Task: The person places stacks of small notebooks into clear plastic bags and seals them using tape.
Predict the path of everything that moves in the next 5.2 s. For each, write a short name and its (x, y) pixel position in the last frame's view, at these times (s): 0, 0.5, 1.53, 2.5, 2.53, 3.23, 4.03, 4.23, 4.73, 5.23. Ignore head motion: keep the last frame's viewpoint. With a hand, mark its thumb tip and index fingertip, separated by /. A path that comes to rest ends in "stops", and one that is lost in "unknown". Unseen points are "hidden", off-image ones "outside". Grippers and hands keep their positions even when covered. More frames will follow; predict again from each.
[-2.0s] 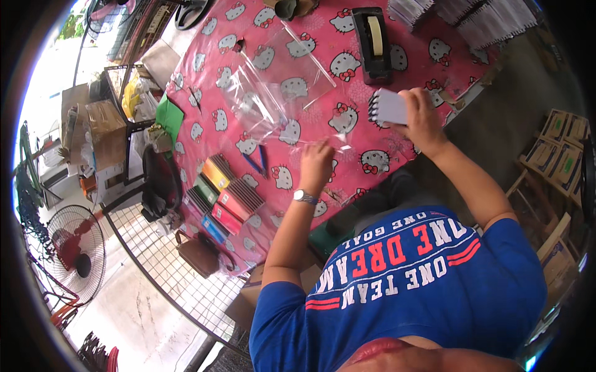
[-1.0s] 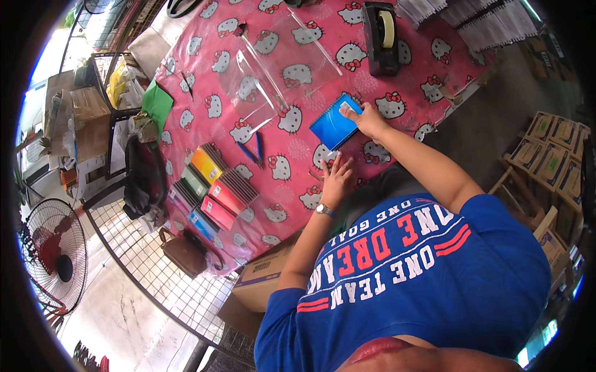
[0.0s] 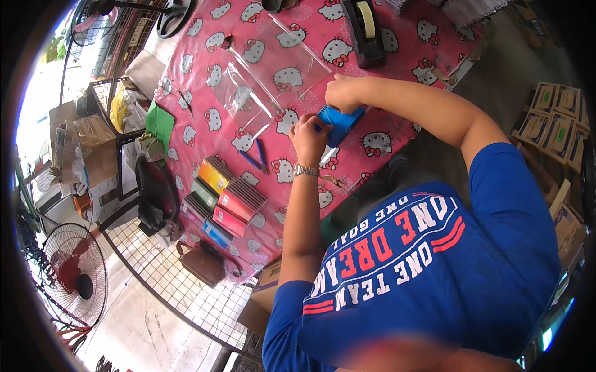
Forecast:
stack of small spiral notebooks: (339, 124) (339, 124) (331, 115) (331, 127) (331, 127) (336, 124) (327, 130) (328, 130) (323, 124) (331, 121)
clear plastic wrapper: (333, 126) (328, 113) (331, 105) (323, 126) (323, 127) (336, 122) (325, 130) (326, 127) (322, 124) (329, 120)
left hand: (329, 125)/(321, 124) (327, 118)/(295, 93) (328, 132)/(325, 125) (336, 145)/(329, 131) (336, 145)/(329, 131) (305, 126)/(308, 124) (310, 129)/(316, 116) (311, 123)/(317, 115) (315, 140)/(314, 130) (313, 132)/(309, 123)
right hand: (344, 109)/(342, 109) (317, 102)/(306, 96) (352, 96)/(349, 80) (338, 132)/(337, 121) (339, 132)/(337, 120) (351, 118)/(336, 128) (334, 127)/(328, 115) (332, 123)/(332, 117) (332, 136)/(333, 130) (371, 47)/(374, 52)

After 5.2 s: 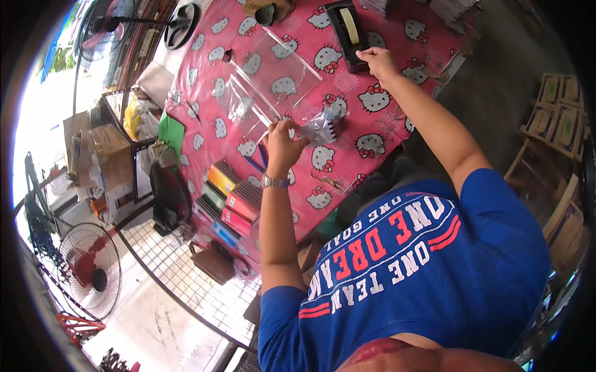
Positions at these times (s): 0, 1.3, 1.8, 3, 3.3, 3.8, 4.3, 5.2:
stack of small spiral notebooks: (321, 128) (314, 146) (313, 145) (307, 144) (307, 143) (314, 140) (316, 147) outside
clear plastic wrapper: (319, 127) (312, 146) (313, 145) (307, 144) (307, 143) (314, 140) (316, 147) outside
left hand: (306, 140)/(302, 131) (314, 164)/(297, 145) (278, 166)/(272, 154) (308, 158)/(308, 151) (311, 149)/(303, 145) (311, 150)/(301, 135) (311, 151)/(310, 136) (286, 138)/(285, 127)
right hand: (356, 53)/(360, 58) (344, 147)/(314, 124) (328, 119)/(318, 106) (323, 155)/(322, 150) (316, 136)/(308, 121) (365, 51)/(366, 56) (307, 147)/(316, 131) outside

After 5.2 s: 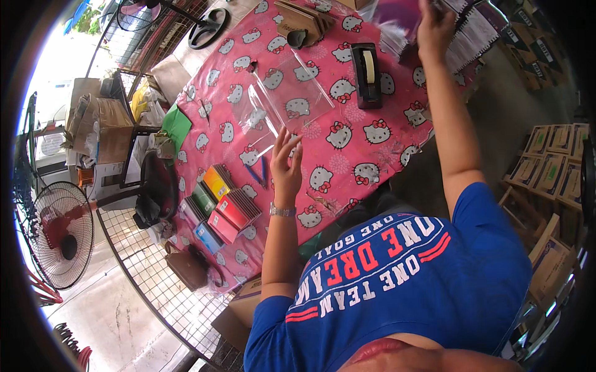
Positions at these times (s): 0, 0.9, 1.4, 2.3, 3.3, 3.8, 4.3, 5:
stack of assorted-color spiral notebooks: hidden hidden hidden (193, 224) (279, 228) (283, 219) (258, 251) (246, 259)
left hand: (299, 146)/(300, 136) (181, 223)/(180, 221) (203, 213)/(197, 212) (189, 231)/(189, 225) (275, 231)/(272, 222) (283, 232)/(289, 219) (256, 259)/(256, 249) (243, 267)/(242, 258)
right hand: (426, 2)/(432, 3) (227, 159)/(224, 155) (210, 192)/(213, 180) (204, 193)/(197, 171) (230, 224)/(219, 204) (245, 275)/(233, 265) (238, 200)/(238, 184) (219, 218)/(213, 207)

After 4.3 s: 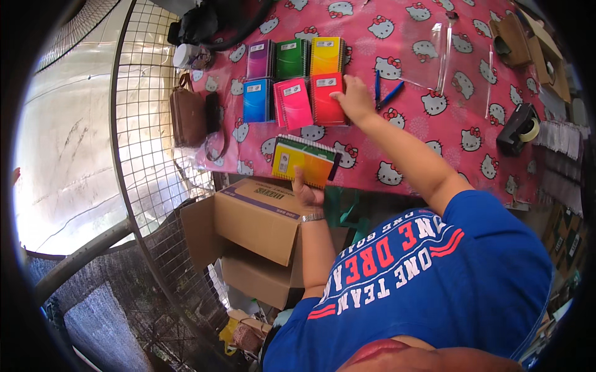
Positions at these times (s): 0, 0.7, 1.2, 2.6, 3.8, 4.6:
stack of assorted-color spiral notebooks: (304, 162) (281, 160) (269, 165) (414, 121) (496, 166) (495, 166)
left hand: (297, 169)/(302, 158) (273, 167)/(276, 155) (261, 174)/(262, 159) (414, 138)/(407, 106) (458, 86)/(456, 85) (455, 68)/(455, 73)
right hand: (331, 94)/(346, 79) (287, 93)/(293, 76) (252, 93)/(266, 74) (423, 131)/(435, 109) (488, 173)/(508, 173) (486, 173)/(506, 173)

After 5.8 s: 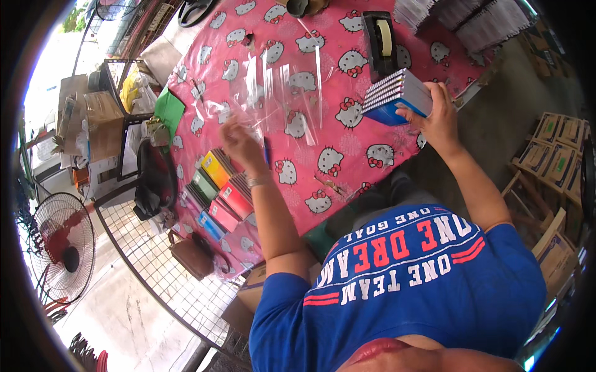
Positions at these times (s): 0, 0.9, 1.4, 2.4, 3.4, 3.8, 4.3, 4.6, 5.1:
stack of assorted-color spiral notebooks: (397, 98) (328, 148) (328, 148) (335, 149) (329, 141) (327, 142) (332, 148) (330, 150) (345, 148)
clear plastic wrapper: (270, 107) (313, 144) (318, 147) (310, 128) (335, 130) (331, 135) (330, 144) (328, 148) (347, 150)
left hand: (237, 122)/(237, 119) (362, 194)/(361, 187) (357, 195)/(354, 190) (328, 157)/(312, 139) (325, 153)/(324, 155) (333, 157)/(322, 146) (338, 164)/(329, 151) (345, 166)/(332, 151) (318, 149)/(321, 151)
right hand: (399, 111)/(424, 88) (330, 138)/(347, 132) (330, 140)/(351, 121) (306, 123)/(294, 119) (341, 185)/(324, 158) (382, 68)/(381, 72) (323, 148)/(325, 144) (340, 143)/(336, 133) (362, 145)/(353, 157)

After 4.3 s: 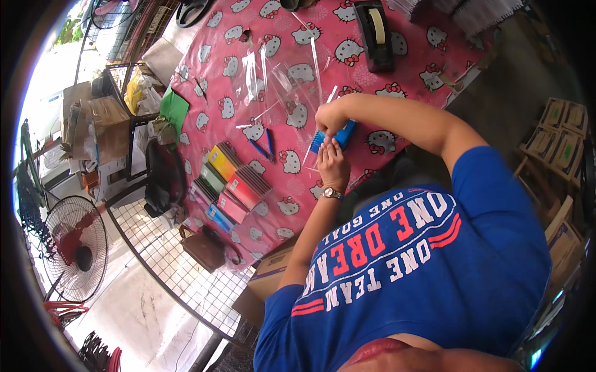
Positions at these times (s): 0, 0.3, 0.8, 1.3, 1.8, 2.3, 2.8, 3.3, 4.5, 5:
stack of assorted-color spiral notebooks: (333, 137) (332, 139) (346, 136) (351, 131) (352, 129) (348, 127) (352, 129) (356, 137) (347, 145) (345, 143)
clear plastic wrapper: (331, 133) (330, 136) (346, 138) (351, 128) (351, 126) (347, 126) (352, 127) (356, 137) (347, 145) (344, 143)
left hand: (341, 152)/(331, 139) (348, 154)/(334, 140) (318, 138)/(323, 140) (319, 133)/(327, 119) (343, 132)/(349, 122) (347, 144)/(345, 136) (345, 136)/(338, 121) (346, 139)/(349, 124) (332, 149)/(325, 136) (334, 144)/(340, 128)
right hand: (324, 137)/(326, 133) (341, 132)/(338, 122) (361, 133)/(353, 145) (375, 123)/(362, 110) (361, 129)/(359, 123) (359, 137)/(362, 131) (378, 56)/(378, 62) (349, 128)/(355, 121) (355, 141)/(354, 118) (355, 139)/(348, 132)

